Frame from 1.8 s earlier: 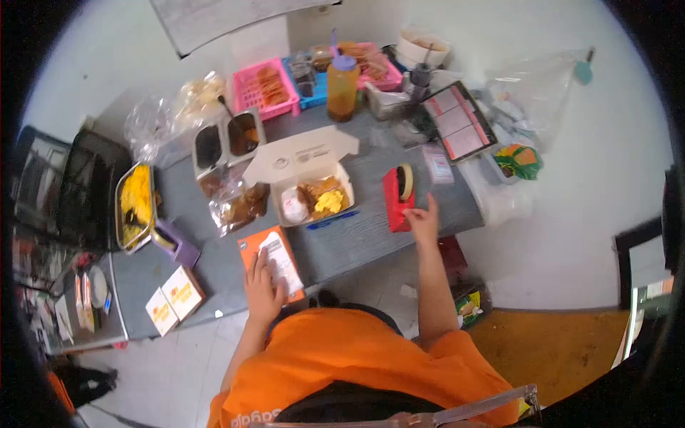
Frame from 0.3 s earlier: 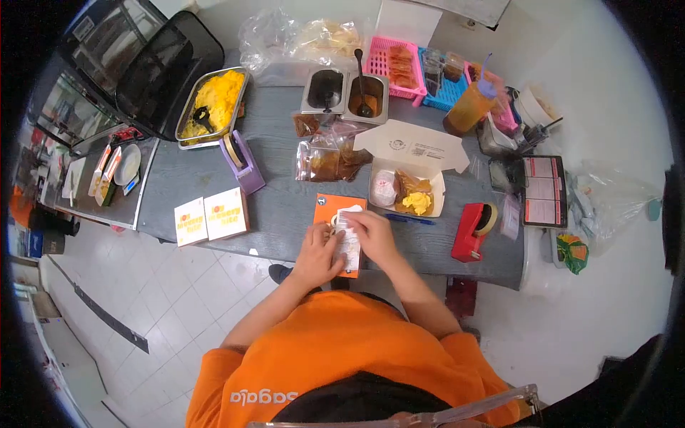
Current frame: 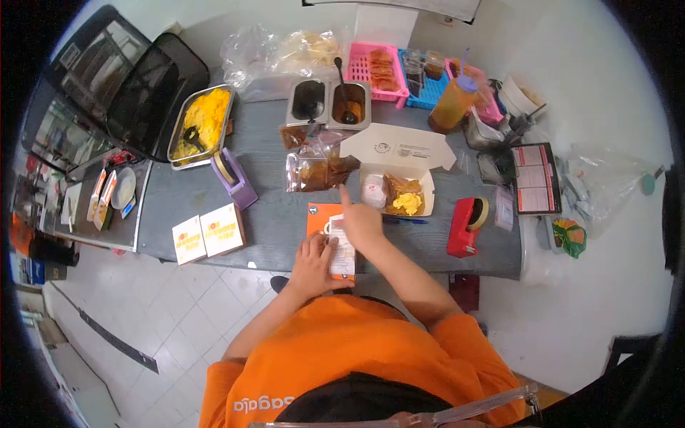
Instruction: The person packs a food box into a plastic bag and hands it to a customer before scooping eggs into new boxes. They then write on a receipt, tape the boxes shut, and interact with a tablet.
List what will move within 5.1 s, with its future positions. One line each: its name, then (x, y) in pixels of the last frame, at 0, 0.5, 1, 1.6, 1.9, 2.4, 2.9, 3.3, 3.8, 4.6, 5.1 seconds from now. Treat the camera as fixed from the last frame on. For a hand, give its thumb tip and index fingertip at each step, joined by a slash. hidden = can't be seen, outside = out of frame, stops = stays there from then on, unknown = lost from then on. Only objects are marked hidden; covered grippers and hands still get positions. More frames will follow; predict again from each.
orange food box with receipt: (332, 243) (281, 210) stops
orange Mang Katsu food box: (396, 188) (396, 188) (384, 214) (380, 236) (384, 242) (382, 241) (378, 239) (378, 234) (377, 231) (382, 232) (351, 227)
blue pen: (409, 219) (400, 222) (440, 201) (445, 190) stops
left hand: (350, 280)/(334, 239) (321, 240)/(303, 209) (352, 249)/(358, 243) (345, 248)/(341, 220) (345, 245)/(343, 223) (362, 271)/(367, 230) (367, 274)/(366, 238) (381, 260)/(386, 228) (380, 258)/(389, 225) (381, 261)/(371, 223) (319, 230)/(289, 201)
right hand: (345, 220)/(346, 196) (396, 235)/(397, 227) (435, 212)/(448, 197) (410, 256)/(414, 243) (420, 243)/(424, 224) (403, 275)/(407, 230) (412, 239)/(412, 218) (477, 243)/(474, 245) (470, 256)/(470, 250) (394, 248)/(425, 228) (365, 225)/(375, 207)

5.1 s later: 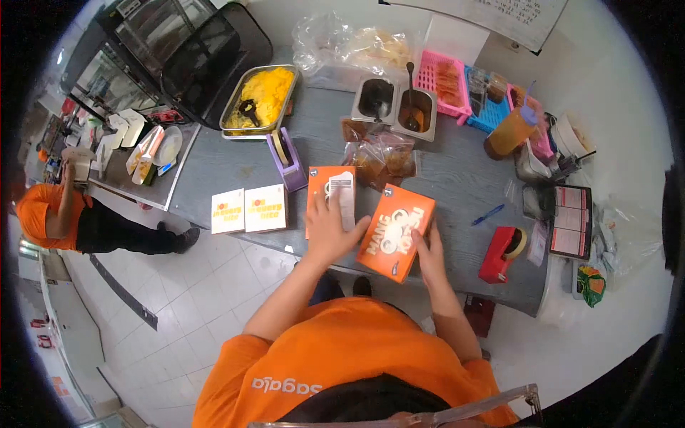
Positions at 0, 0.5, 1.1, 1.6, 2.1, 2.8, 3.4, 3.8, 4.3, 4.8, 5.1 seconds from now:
orange food box with receipt: (331, 200) (389, 217) (367, 240) (231, 200) (330, 231) (472, 203) (477, 205) stops
orange Mang Katsu food box: (396, 232) (408, 239) (376, 255) (230, 220) (329, 223) (475, 225) stops
small white box with yellow print: (265, 208) (265, 208) (265, 208) hidden hidden (490, 225) (487, 219) stops
left hand: (372, 230)/(347, 195) (394, 257)/(381, 209) (334, 253)/(340, 256) (203, 202)/(213, 201) (282, 231)/(295, 231) (450, 203)/(446, 205) (421, 245)/(412, 237) stops
right hand: (414, 234)/(425, 218) (427, 219)/(432, 204) (398, 226)/(396, 221) (248, 207)/(275, 194) (366, 247)/(384, 233) (539, 251)/(553, 249) (556, 225)/(564, 220) (552, 230)/(562, 225) (566, 223)/(575, 223) (574, 222)/(583, 221) (563, 222)/(572, 220)

